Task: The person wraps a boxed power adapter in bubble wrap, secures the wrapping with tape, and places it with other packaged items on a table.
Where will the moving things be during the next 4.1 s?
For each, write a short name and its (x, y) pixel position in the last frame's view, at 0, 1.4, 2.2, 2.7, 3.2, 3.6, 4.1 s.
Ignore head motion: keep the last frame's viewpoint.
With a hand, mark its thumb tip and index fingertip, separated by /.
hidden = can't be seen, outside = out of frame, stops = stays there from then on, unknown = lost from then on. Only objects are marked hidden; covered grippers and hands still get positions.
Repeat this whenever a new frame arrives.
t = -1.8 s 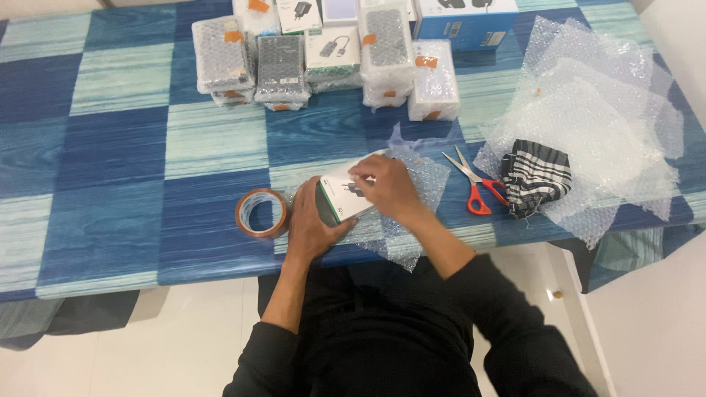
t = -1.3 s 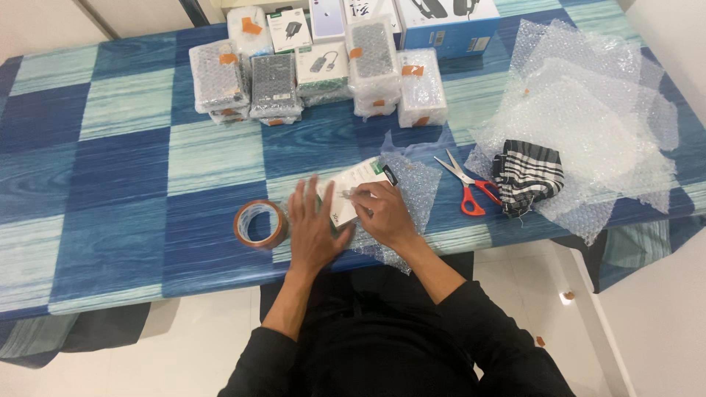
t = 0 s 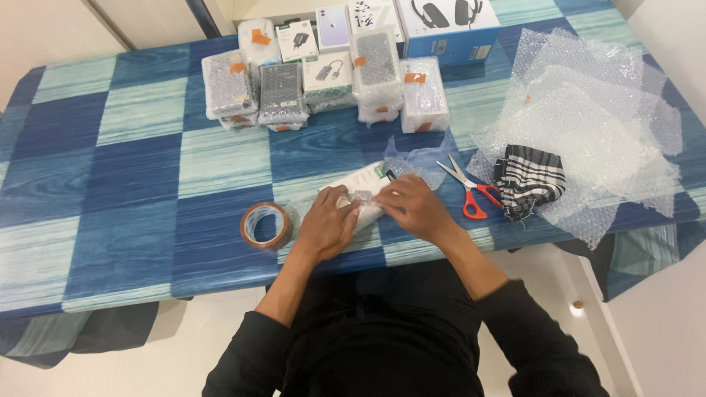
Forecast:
clear bubble wrap sheet: (373, 201) (358, 206) (371, 208) (376, 211) stops
left hand: (355, 212)/(356, 204) (382, 249)/(395, 221) (332, 235)/(328, 209) (345, 234)/(326, 191) (325, 175)/(333, 193) (353, 218)/(325, 186) (352, 233)/(320, 193)
right hand: (378, 205)/(374, 203) (374, 228)/(359, 202) (396, 222)/(401, 211) (411, 203)/(389, 174) (390, 180)/(390, 154) (386, 170)/(387, 167) (377, 173)/(379, 172)

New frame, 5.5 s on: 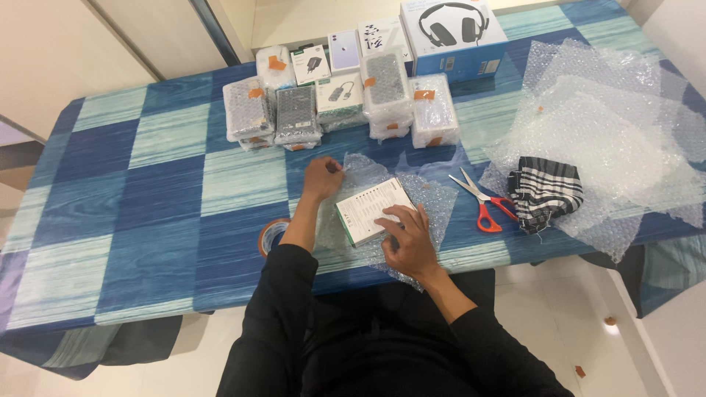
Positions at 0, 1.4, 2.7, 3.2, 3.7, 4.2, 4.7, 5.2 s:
roll of brown packing tape: (276, 236) (276, 236) (276, 236) (276, 236) (283, 240) (300, 244) (338, 249) (341, 260)
left hand: (342, 173)/(341, 170) (377, 236)/(379, 222) (372, 230)/(379, 212) (368, 222)/(361, 198) (304, 261)/(270, 221) (322, 269)/(286, 213) (354, 274)/(328, 224) (356, 281)/(340, 229)
right hand: (390, 239)/(375, 224) (417, 274)/(412, 269) (377, 197)/(383, 195) (388, 203)/(383, 192) (395, 216)/(392, 199) (382, 230)/(375, 216) (350, 281)/(361, 222) (368, 267)/(339, 245)

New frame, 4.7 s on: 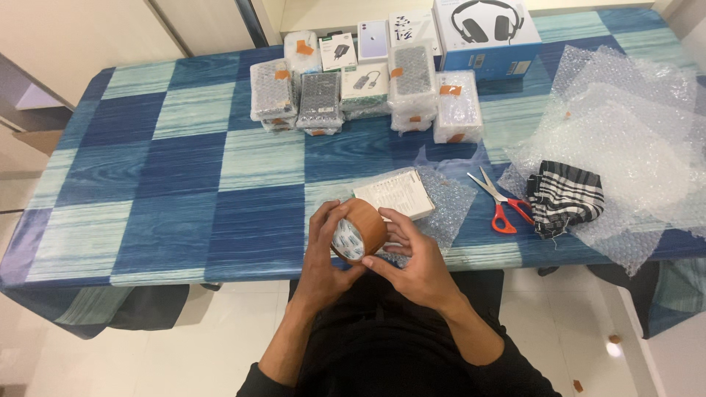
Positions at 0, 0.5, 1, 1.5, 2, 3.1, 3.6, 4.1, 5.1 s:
roll of brown packing tape: (357, 232) (361, 242) (363, 248) (372, 279) (372, 291) (369, 303) (372, 312) (372, 291) (370, 292)
left hand: (368, 260)/(349, 207) (371, 267)/(360, 213) (375, 276)/(366, 215) (371, 316)/(382, 244) (372, 330)/(385, 261) (366, 340)/(383, 269) (368, 348)/(392, 292) (373, 322)/(388, 262) (375, 319)/(388, 264)
right hand: (365, 265)/(381, 209) (385, 252)/(359, 228) (382, 253)/(371, 244) (386, 271)/(389, 272) (392, 277)/(398, 277) (389, 287)/(388, 286) (394, 292)/(398, 294) (398, 271)/(402, 276) (395, 270)/(397, 277)

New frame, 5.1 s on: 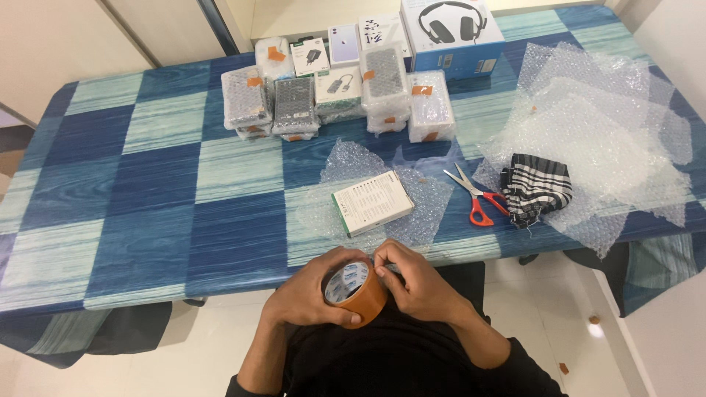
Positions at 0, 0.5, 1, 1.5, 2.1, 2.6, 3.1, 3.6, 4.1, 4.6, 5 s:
roll of brown packing tape: (354, 291) (348, 273) (352, 259) (370, 271) (371, 275) (364, 281) (362, 283) (350, 280) (334, 282) stops
red-handled scissors: (475, 194) (475, 194) (475, 194) (475, 194) (475, 194) (475, 194) (475, 194) (478, 197) (494, 190) (417, 257) (407, 253)
left hand: (361, 318)/(371, 262) (358, 287)/(358, 231) (369, 255)/(366, 225) (375, 274)/(384, 239) (378, 268)/(382, 226) (376, 262)/(392, 231) (372, 266)/(387, 232) (361, 275)/(371, 222) (341, 285)/(348, 225) stops
right hand: (379, 268)/(380, 274) (386, 257)/(388, 265) (384, 232)/(377, 205) (383, 215)/(374, 196) (389, 218)/(384, 216) (385, 221)/(381, 224) (425, 205)/(424, 198) (479, 217)/(496, 204) (497, 211)/(513, 197) (433, 280)/(428, 267) (423, 275)/(422, 264)

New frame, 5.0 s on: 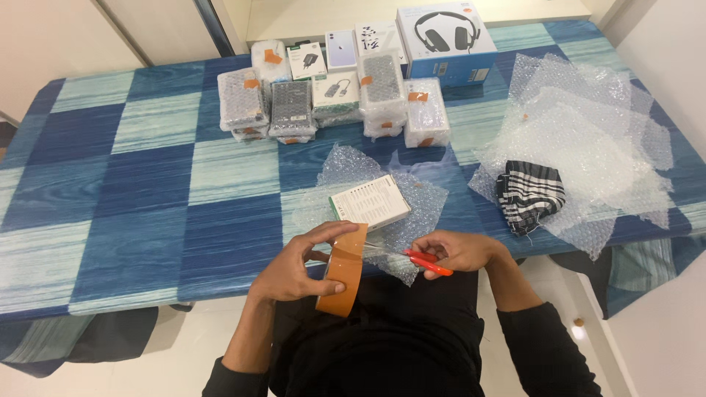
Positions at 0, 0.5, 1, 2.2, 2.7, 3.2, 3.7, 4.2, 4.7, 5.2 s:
roll of brown packing tape: (339, 285) (342, 288) (319, 270) (234, 238) stops
red-handled scissors: (405, 256) (398, 256) (408, 255) (473, 206) stops
small piece of brown tape: hidden (360, 237) (324, 219) (332, 210) (357, 226) (380, 165) (394, 168) (403, 169) (403, 176) (396, 236)
left hand: (344, 289)/(355, 226) (348, 298)/(362, 231) (336, 285)/(336, 214) (327, 239)/(334, 224) (351, 250)/(353, 251) (335, 168)/(319, 154) (360, 164)/(361, 162) (368, 212)/(371, 209) (370, 220)/(373, 212) (367, 223)/(369, 218)
right hand: (422, 277)/(420, 267) (412, 280)/(416, 271) (414, 278)/(410, 256) (409, 215)/(408, 200) (367, 227)/(369, 225) (378, 225)/(381, 177) (376, 228)/(392, 181) (376, 226)/(404, 183) (386, 234)/(402, 190) (402, 270)/(400, 243)

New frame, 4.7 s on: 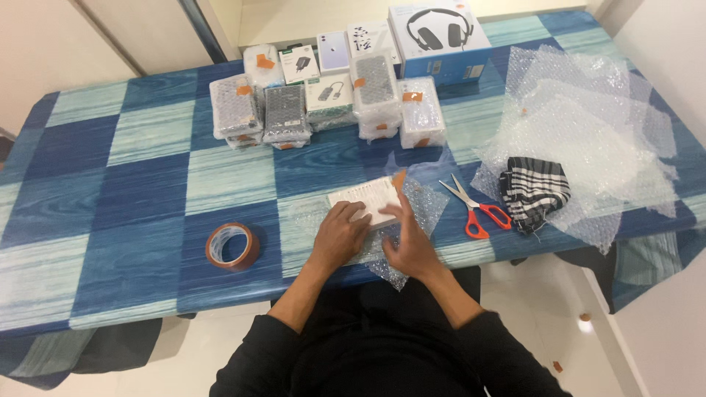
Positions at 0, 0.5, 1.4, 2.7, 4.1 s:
small piece of brown tape: (399, 179) (395, 240) (377, 152) (369, 192) (361, 195)
left hand: (368, 225)/(371, 216) (365, 228)/(368, 222) (368, 220)/(361, 216) (358, 217)/(362, 208) (357, 216)/(363, 203)
right hand: (385, 238)/(399, 193) (402, 274)/(399, 248) (375, 196)/(380, 161) (369, 177)/(378, 184) (358, 195)/(372, 186)

